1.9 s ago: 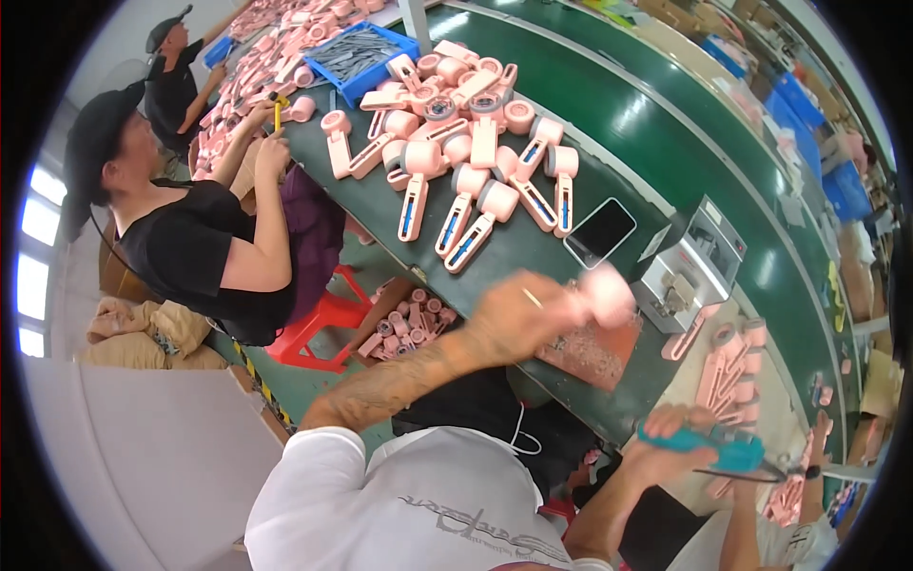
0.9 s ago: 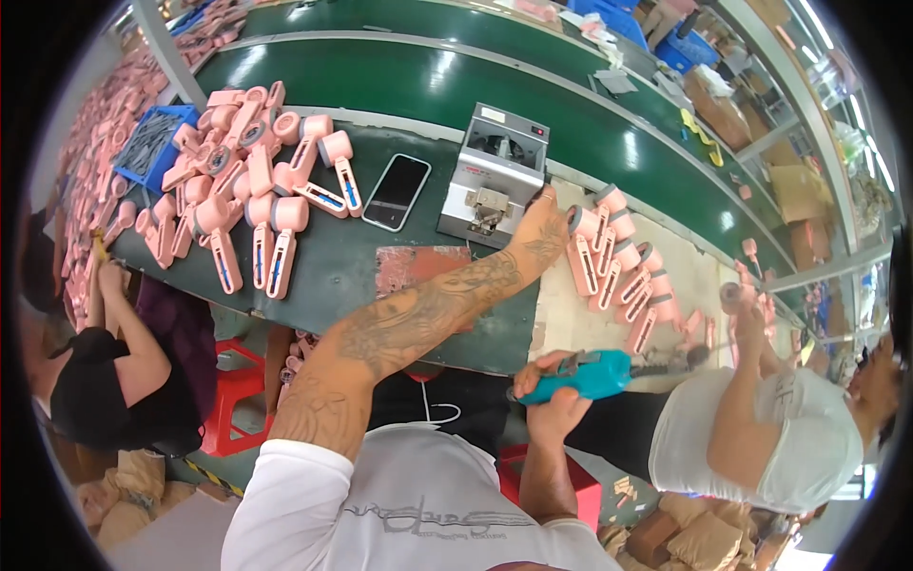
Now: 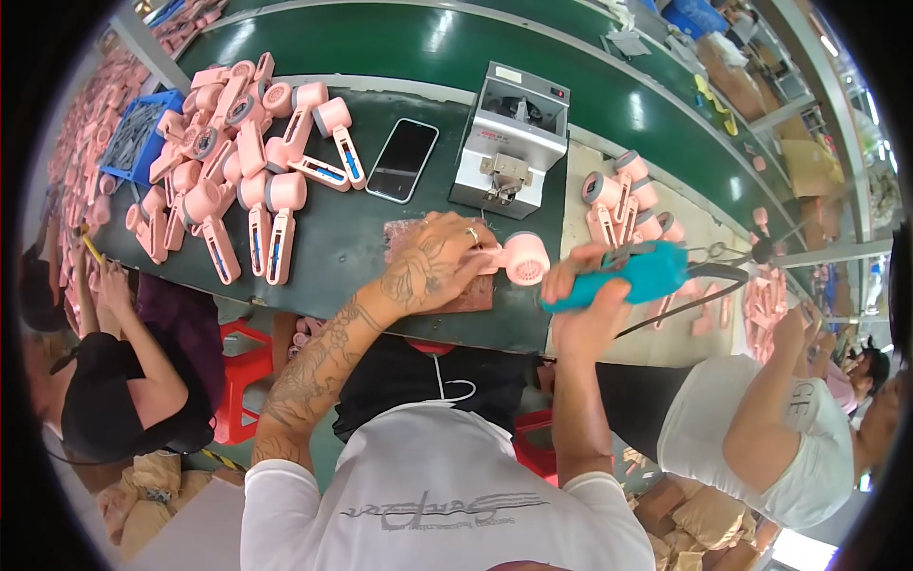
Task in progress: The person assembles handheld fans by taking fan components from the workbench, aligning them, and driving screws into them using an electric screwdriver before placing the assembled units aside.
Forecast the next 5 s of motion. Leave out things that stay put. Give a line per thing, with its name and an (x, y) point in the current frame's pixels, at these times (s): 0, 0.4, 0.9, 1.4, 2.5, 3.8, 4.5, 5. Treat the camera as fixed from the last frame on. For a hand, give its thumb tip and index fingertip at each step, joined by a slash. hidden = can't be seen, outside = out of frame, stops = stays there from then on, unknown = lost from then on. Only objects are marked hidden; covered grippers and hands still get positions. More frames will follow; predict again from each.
teal electric screwdriver: (625, 278) (571, 142) (579, 189) (565, 186) (584, 207) (617, 350) (596, 360) (620, 370)
pink handheld fan: (506, 258) (496, 255) (493, 251) (489, 253) (494, 248) (175, 202) (179, 211) (179, 211)
left hand: (484, 259)/(487, 244) (489, 266)/(488, 239) (487, 261)/(482, 229) (487, 263)/(479, 235) (482, 256)/(481, 234) (187, 209)/(180, 198) (562, 266)/(564, 246) (572, 256)/(574, 244)
right hand: (628, 292)/(574, 252) (546, 129)/(532, 133) (551, 181)/(540, 175) (534, 183)/(521, 189) (561, 201)/(537, 190) (629, 367)/(587, 326) (586, 389)/(550, 339) (613, 396)/(579, 348)

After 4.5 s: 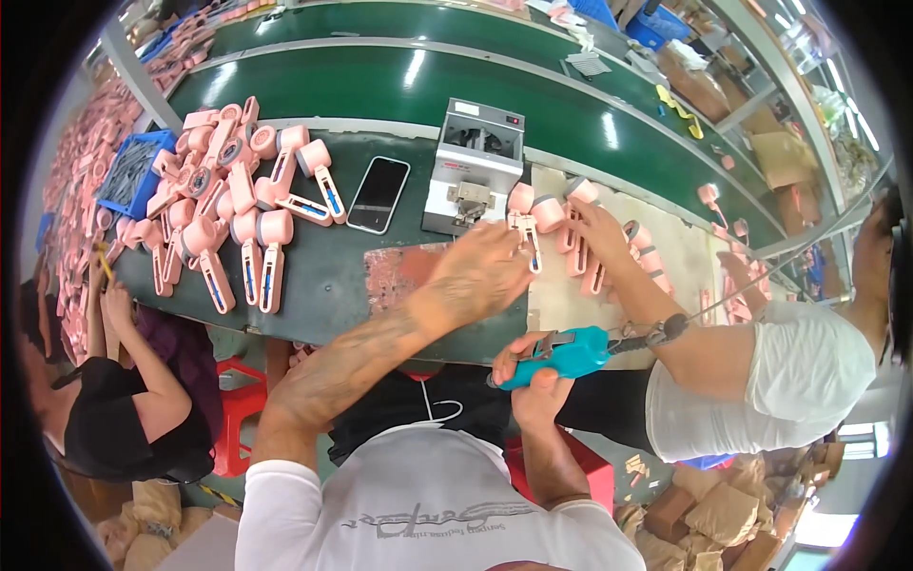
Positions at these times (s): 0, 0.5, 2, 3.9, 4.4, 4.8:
teal electric screwdriver: (562, 357) (589, 366) (513, 163) (509, 170) (519, 225) (532, 233)
pink handheld fan: (535, 230) (538, 239) (462, 272) (459, 271) stops
left hand: (527, 278)/(526, 259) (540, 270)/(541, 259) (460, 285)/(452, 255) (446, 282)/(449, 260) (448, 282)/(448, 258) (452, 287)/(456, 269)
right hand: (552, 382)/(519, 344) (582, 389)/(549, 351) (490, 161)/(481, 158) (486, 168)/(477, 174) (500, 228)/(481, 223) (526, 233)/(492, 223)

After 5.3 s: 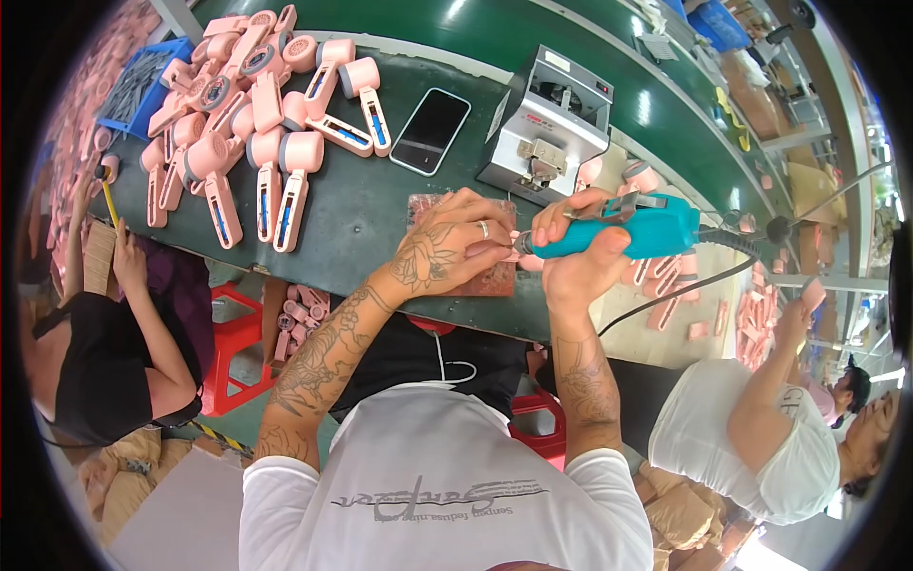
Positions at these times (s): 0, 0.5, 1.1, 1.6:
teal electric screwdriver: (622, 231) (623, 234) (604, 227) (642, 298)
pink handheld fan: (511, 247) (513, 244) (510, 243) (513, 276)
left hand: (503, 258)/(508, 242) (502, 249)/(504, 226) (501, 251)/(508, 228) (485, 283)/(499, 269)
right hand: (623, 245)/(572, 200) (618, 244)/(577, 205) (577, 238)/(558, 223) (641, 297)/(600, 261)

